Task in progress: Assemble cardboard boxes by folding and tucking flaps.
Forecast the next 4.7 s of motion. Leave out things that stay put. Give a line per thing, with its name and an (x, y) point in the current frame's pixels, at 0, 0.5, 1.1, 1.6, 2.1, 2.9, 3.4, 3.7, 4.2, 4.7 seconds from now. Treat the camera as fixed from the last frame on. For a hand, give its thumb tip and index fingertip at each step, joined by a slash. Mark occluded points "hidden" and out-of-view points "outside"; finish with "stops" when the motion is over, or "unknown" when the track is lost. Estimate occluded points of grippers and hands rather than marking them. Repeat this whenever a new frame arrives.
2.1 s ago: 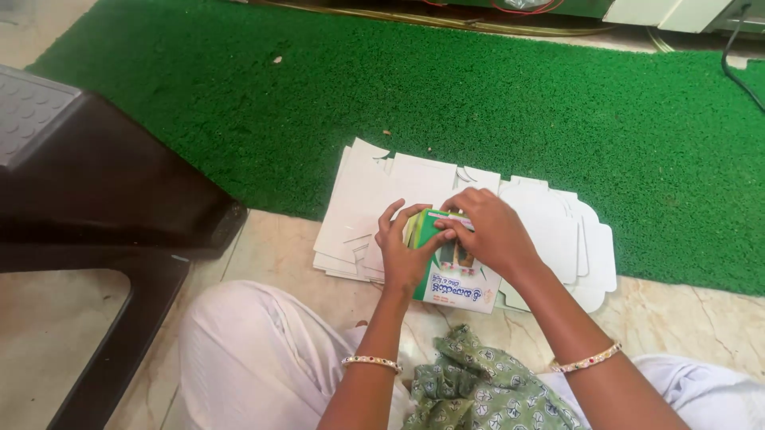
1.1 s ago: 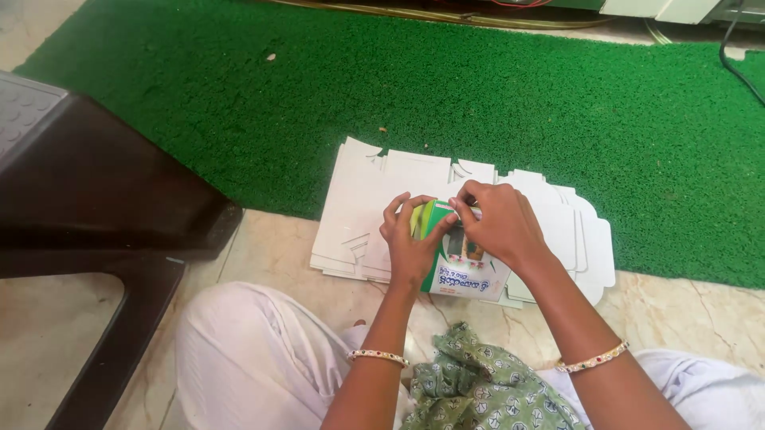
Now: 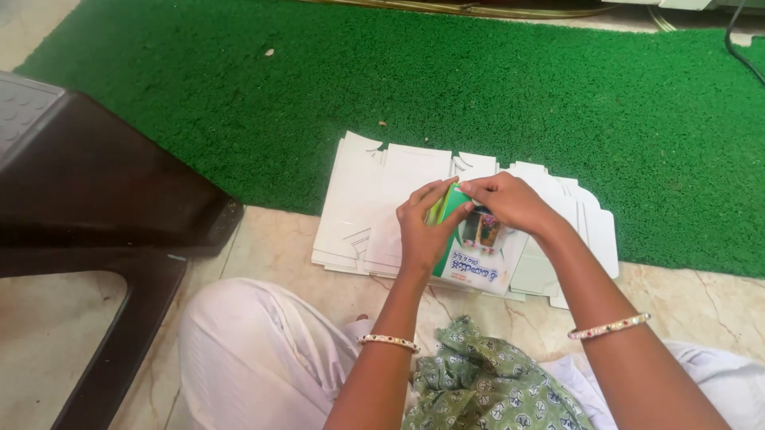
green and white printed cardboard box: (477, 236) (472, 245) (457, 257) (456, 257) (441, 244) (449, 245) stops
left hand: (470, 207)/(453, 178) (463, 219)/(451, 190) (439, 222)/(434, 199) (436, 222)/(433, 203) (421, 214)/(415, 201) (463, 260)/(440, 173) (475, 256)/(444, 182) (476, 254)/(443, 182) stops
right hand: (466, 189)/(463, 193) (460, 202)/(457, 212) (482, 229)/(488, 209) (480, 224)/(476, 216) (474, 222)/(515, 194) (471, 267)/(478, 224) (474, 269)/(470, 226) (477, 251)/(469, 224) (485, 235)/(480, 219) (491, 206)/(477, 208)

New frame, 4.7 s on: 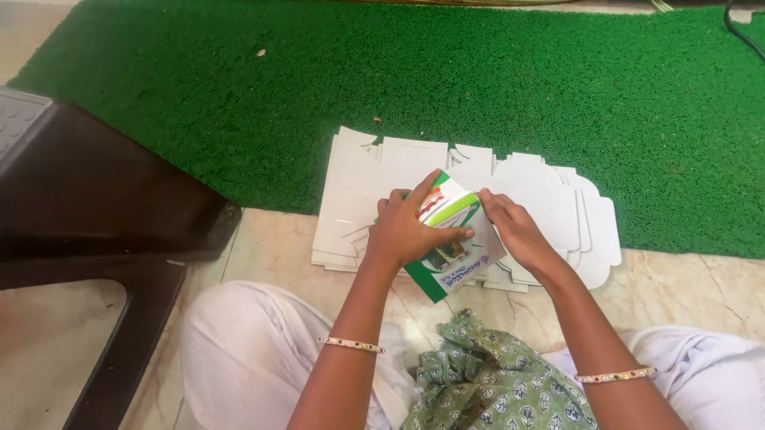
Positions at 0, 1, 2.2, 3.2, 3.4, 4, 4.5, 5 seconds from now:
green and white printed cardboard box: (448, 234) (438, 230) (432, 227) (438, 237) (438, 235) (447, 236) (438, 236) (452, 225)
left hand: (472, 240)/(435, 174) (465, 233)/(426, 171) (442, 174)/(448, 162) (445, 202)/(446, 176) (449, 198)/(446, 170) (469, 213)/(460, 175) (446, 200)/(448, 174) (454, 197)/(440, 191)
right hand: (485, 197)/(473, 200) (477, 194)/(477, 224) (457, 182)/(453, 160) (455, 190)/(446, 174) (450, 191)/(445, 170) (464, 193)/(460, 187) (451, 196)/(476, 174) (461, 187)/(470, 148)

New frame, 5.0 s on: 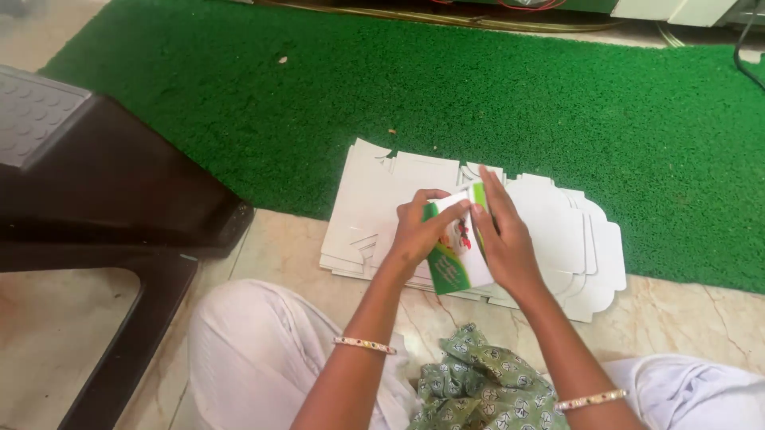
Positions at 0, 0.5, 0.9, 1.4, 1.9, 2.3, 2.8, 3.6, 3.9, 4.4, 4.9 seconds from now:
green and white printed cardboard box: (466, 239) (455, 242) (465, 235) (470, 225) (480, 286) (487, 296) (477, 256) (472, 281) (470, 257) (455, 255) (470, 250)
left hand: (470, 212)/(455, 206) (425, 198)/(424, 201) (426, 196)/(399, 180) (418, 188)/(420, 204) (442, 276)/(452, 238) (447, 286)/(457, 247) (444, 217)/(449, 202) (461, 221)/(460, 222) (499, 238)/(468, 178) (494, 243)/(471, 210) (494, 258)/(475, 187)
right hand: (479, 203)/(488, 166) (434, 210)/(427, 183) (436, 210)/(431, 180) (450, 220)/(439, 205) (495, 244)/(502, 226) (492, 247)/(488, 233) (509, 241)/(506, 234) (491, 246)/(486, 238) (486, 240)/(467, 210) (478, 248)/(470, 221) (489, 219)/(480, 203)

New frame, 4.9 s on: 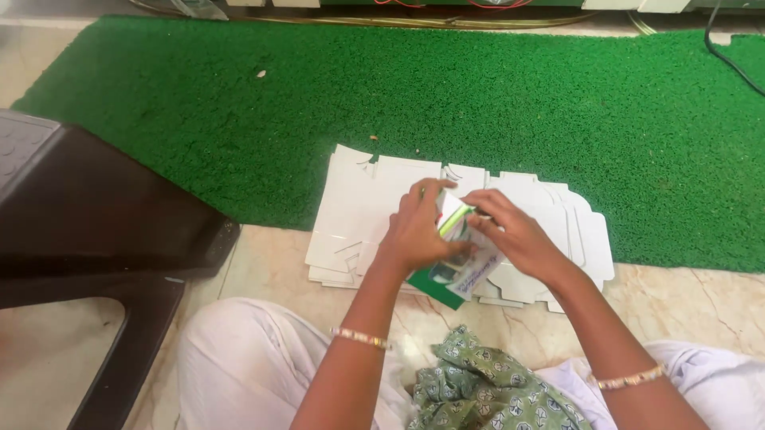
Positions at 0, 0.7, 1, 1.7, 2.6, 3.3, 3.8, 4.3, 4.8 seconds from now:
green and white printed cardboard box: (451, 251) (459, 201) (488, 181) hidden (705, 300) (695, 282) stops
white and lime die-cut box blank: (435, 228) (435, 228) (435, 228) (429, 226) (425, 227) (419, 143) (464, 244) (469, 255) (441, 239)
left hand: (476, 257)/(453, 187) (458, 179)/(436, 136) (461, 148)/(433, 123) (373, 262)/(314, 232) (301, 211)/(292, 213) (338, 33)/(345, 52) (406, 125)/(403, 108) (439, 123)/(453, 104) (458, 125)/(455, 85)
right hand: (468, 219)/(459, 202) (490, 193)/(493, 175) (521, 195)/(513, 182) unknown

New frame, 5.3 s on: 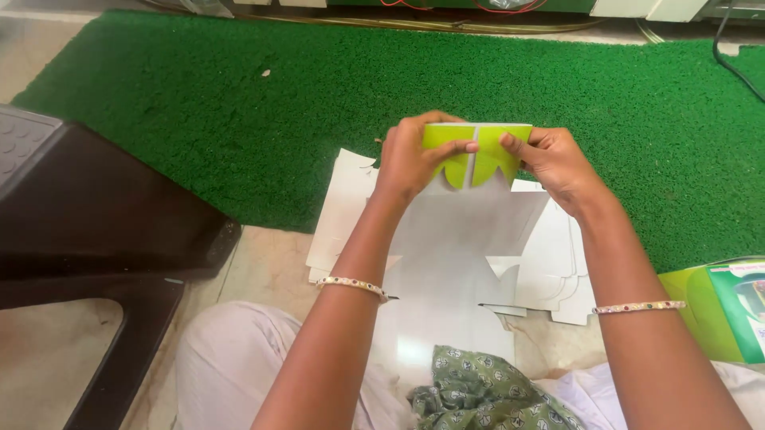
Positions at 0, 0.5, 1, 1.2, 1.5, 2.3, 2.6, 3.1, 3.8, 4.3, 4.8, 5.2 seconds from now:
white and lime die-cut box blank: (448, 253) (453, 259) (446, 257) (448, 261) (453, 264) (471, 260) (473, 261) (467, 265) (454, 238) (472, 249) (503, 223) (489, 212)
left hand: (477, 150)/(457, 126) (442, 149)/(443, 139) (396, 131)/(397, 117) (405, 129)/(403, 115) (412, 131)/(406, 115) (406, 201)/(418, 208) (457, 225)/(457, 206) (458, 209)/(460, 211) (426, 174)/(432, 178) (437, 183)/(443, 185) (435, 233)/(453, 250) (448, 218)/(447, 225)
right hand: (505, 140)/(497, 145) (520, 136)/(516, 142) (554, 216)/(513, 213) (586, 200)/(510, 205) (516, 223)/(495, 220) (522, 200)/(510, 198) (520, 196)/(508, 195) (493, 201)/(484, 202) (522, 257)/(495, 247) (473, 270)/(479, 253) (496, 241)/(498, 227) (485, 232)/(496, 220)

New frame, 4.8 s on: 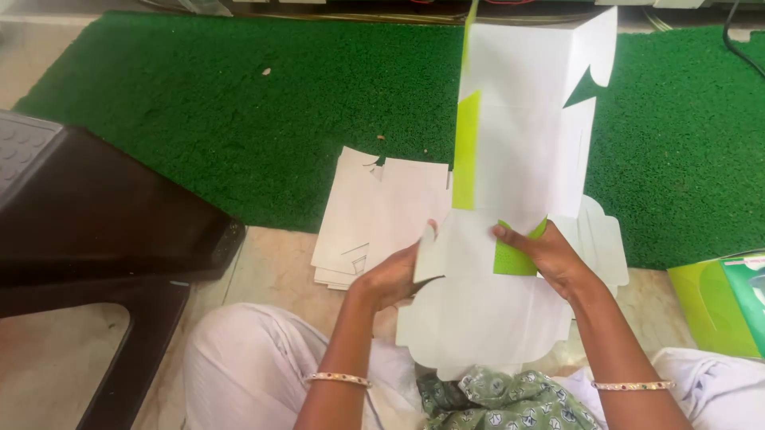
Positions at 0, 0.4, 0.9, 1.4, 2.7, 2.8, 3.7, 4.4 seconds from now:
white and lime die-cut box blank: (502, 211) (487, 201) (427, 184) (429, 159) (468, 159) (472, 165) (450, 214) (454, 217)
left hand: (433, 223)/(453, 240) (447, 208)/(445, 215) (415, 181)/(394, 220) (432, 165)/(394, 193) (449, 154)/(419, 175) (425, 155)/(428, 179) (436, 221)/(413, 240) (436, 266)/(443, 263)
right hand: (495, 230)/(497, 216) (483, 221)/(495, 209) (511, 223)/(473, 247) (499, 273)/(483, 266) (482, 231)/(472, 237) (492, 228)/(482, 235) (462, 255)/(462, 262) (473, 262)/(471, 262)

